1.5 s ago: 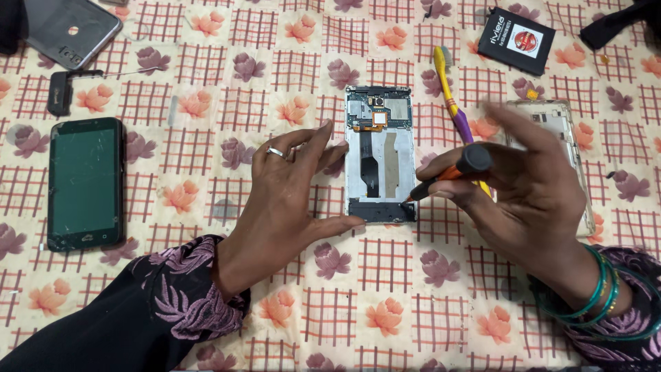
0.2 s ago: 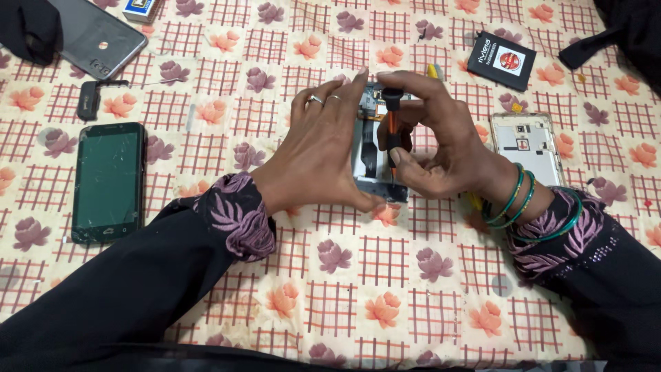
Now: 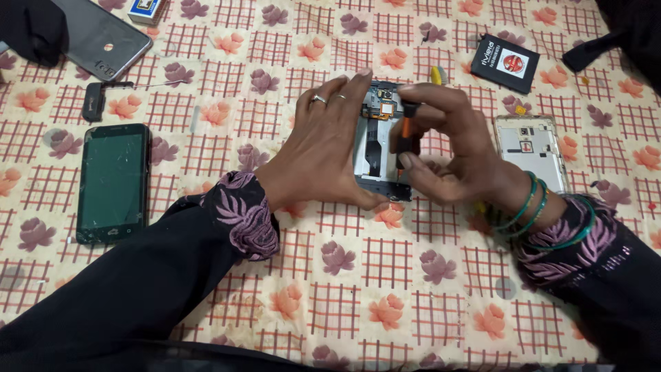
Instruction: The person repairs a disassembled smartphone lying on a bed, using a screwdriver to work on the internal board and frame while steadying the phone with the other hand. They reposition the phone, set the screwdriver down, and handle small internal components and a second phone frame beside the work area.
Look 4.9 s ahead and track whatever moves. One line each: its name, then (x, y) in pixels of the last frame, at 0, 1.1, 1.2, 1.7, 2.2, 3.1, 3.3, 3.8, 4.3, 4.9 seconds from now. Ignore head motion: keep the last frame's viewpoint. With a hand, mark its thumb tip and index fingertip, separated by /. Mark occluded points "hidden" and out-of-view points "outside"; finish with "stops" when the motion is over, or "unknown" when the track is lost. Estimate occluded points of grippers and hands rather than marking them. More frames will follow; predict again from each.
black and orange screwdriver: (406, 130) (433, 155) (430, 153) (433, 158) (428, 166) (442, 147) (436, 160) (434, 164) (431, 154) (424, 153)
left hand: (378, 205)/(364, 76) (389, 213)/(358, 84) (389, 214)/(358, 86) (381, 168)/(345, 81) (367, 147)/(334, 90) (379, 217)/(342, 91) (380, 217)/(341, 90) (380, 214)/(342, 93) stops
right hand: (407, 155)/(408, 93) (435, 170)/(457, 119) (438, 162)/(445, 120) (427, 177)/(449, 124) (424, 180)/(436, 142) (430, 165)/(463, 109) (436, 175)/(459, 131) (413, 181)/(438, 129) (427, 168)/(445, 123) (421, 165)/(441, 122)

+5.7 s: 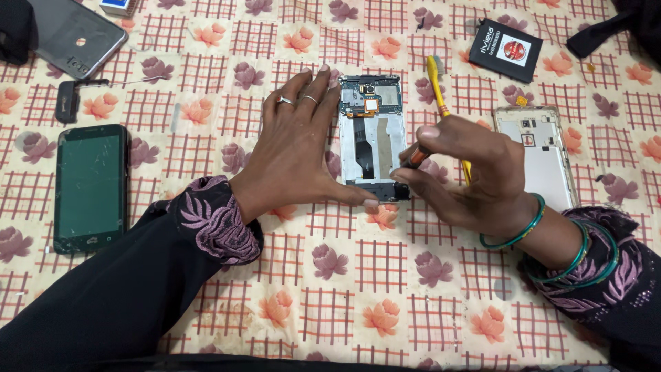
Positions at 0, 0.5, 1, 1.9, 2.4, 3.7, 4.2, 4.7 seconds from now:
black and orange screwdriver: (415, 157) (415, 155) (410, 168) (411, 168) (411, 170) (413, 160) (414, 159) (424, 145)
left hand: (368, 208)/(330, 88) (369, 193)/(328, 89) (349, 177)/(328, 88) (350, 183)/(329, 87) (348, 184)/(332, 86) (348, 197)/(333, 88) stops
right hand: (399, 169)/(425, 132) (423, 171)/(433, 131) (416, 180)/(413, 149) (419, 179)/(415, 150) (419, 182)/(419, 154) (417, 180)/(422, 139) (418, 181)/(419, 135) (409, 165)/(427, 108)

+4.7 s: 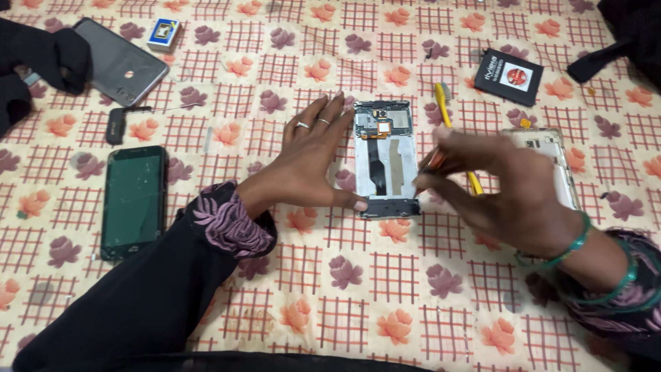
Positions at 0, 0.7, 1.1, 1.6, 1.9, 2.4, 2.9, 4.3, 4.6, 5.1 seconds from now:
black and orange screwdriver: (434, 163) (556, 190) (544, 189) (433, 184) (389, 198) (387, 208) (384, 210) (385, 214) (383, 216) (400, 197)
left hand: (358, 211)/(346, 111) (351, 211)/(341, 112) (357, 197)/(348, 110) (361, 193)/(350, 109) (361, 181)/(355, 107) (360, 179)/(357, 105) (359, 180)/(357, 107) (367, 181)/(358, 105) stops
right hand: (420, 182)/(436, 130) (546, 206)/(541, 191) (537, 206)/(539, 190) (430, 208)/(435, 188) (393, 207)/(375, 192) (397, 204)/(371, 192) (395, 214)/(371, 195) (397, 211)/(372, 190) (398, 223)/(372, 193) (398, 205)/(381, 178)

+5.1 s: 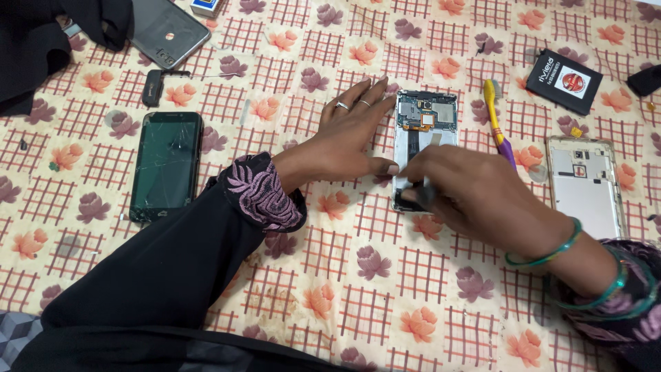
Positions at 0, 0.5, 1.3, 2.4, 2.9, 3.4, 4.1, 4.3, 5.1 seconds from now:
black and orange screwdriver: (424, 194) (472, 150) (437, 165) (436, 167) (430, 171) (423, 173) (415, 173) (416, 173) (402, 187)
right hand: (421, 202)/(407, 172) (482, 141)/(485, 100) (447, 164)/(450, 134) (444, 168)/(448, 138) (436, 177)/(432, 145) (428, 182)/(425, 144) (420, 188)/(419, 146) (420, 193)/(412, 150) (410, 198)/(389, 171)

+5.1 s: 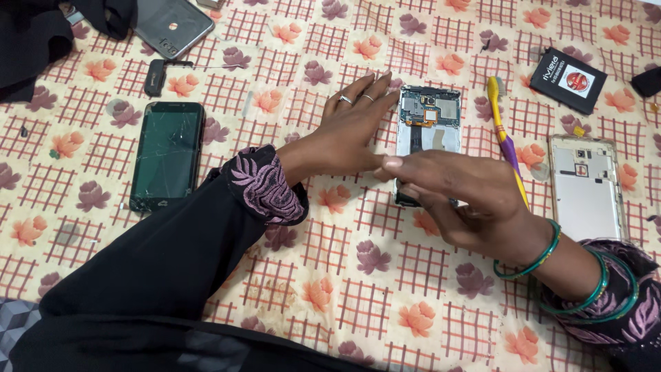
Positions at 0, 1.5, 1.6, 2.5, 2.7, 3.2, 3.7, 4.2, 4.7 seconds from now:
black and orange screwdriver: (403, 183) (415, 165) (414, 165) (406, 177) (407, 179) (412, 170) stops
right hand: (411, 194)/(390, 166) (421, 180)/(409, 138) (423, 179)/(407, 137) (423, 185)/(398, 160) (412, 188)/(398, 158) (406, 181)/(403, 141) (416, 183)/(411, 141) (402, 183)/(395, 143) (420, 188)/(409, 145)

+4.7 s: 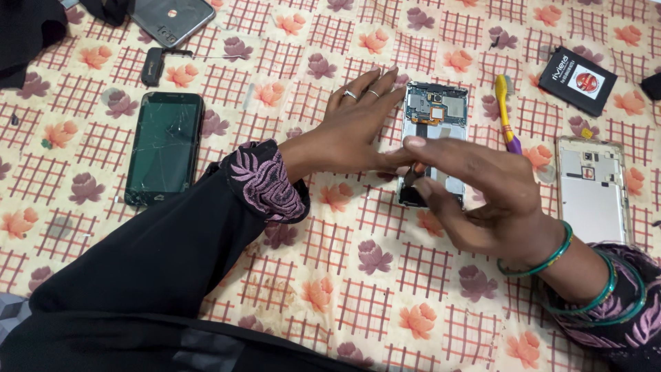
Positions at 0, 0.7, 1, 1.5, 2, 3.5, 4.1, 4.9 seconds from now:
black and orange screwdriver: (417, 168) (421, 168) (420, 168) (428, 159) (429, 163) (451, 208) (427, 166) (425, 167)
left hand: (402, 168)/(400, 87) (397, 172)/(400, 87) (397, 173)/(399, 89) (396, 175)/(399, 90) (395, 176)/(397, 91) (383, 187)/(395, 91) (388, 178)/(396, 92) (390, 180)/(397, 92)
right hand: (422, 188)/(413, 143) (412, 187)/(414, 139) (416, 183)/(414, 140) (428, 180)/(431, 133) (418, 178)/(431, 129) (478, 270)/(423, 208) (417, 223)/(422, 190) (416, 220)/(422, 188)

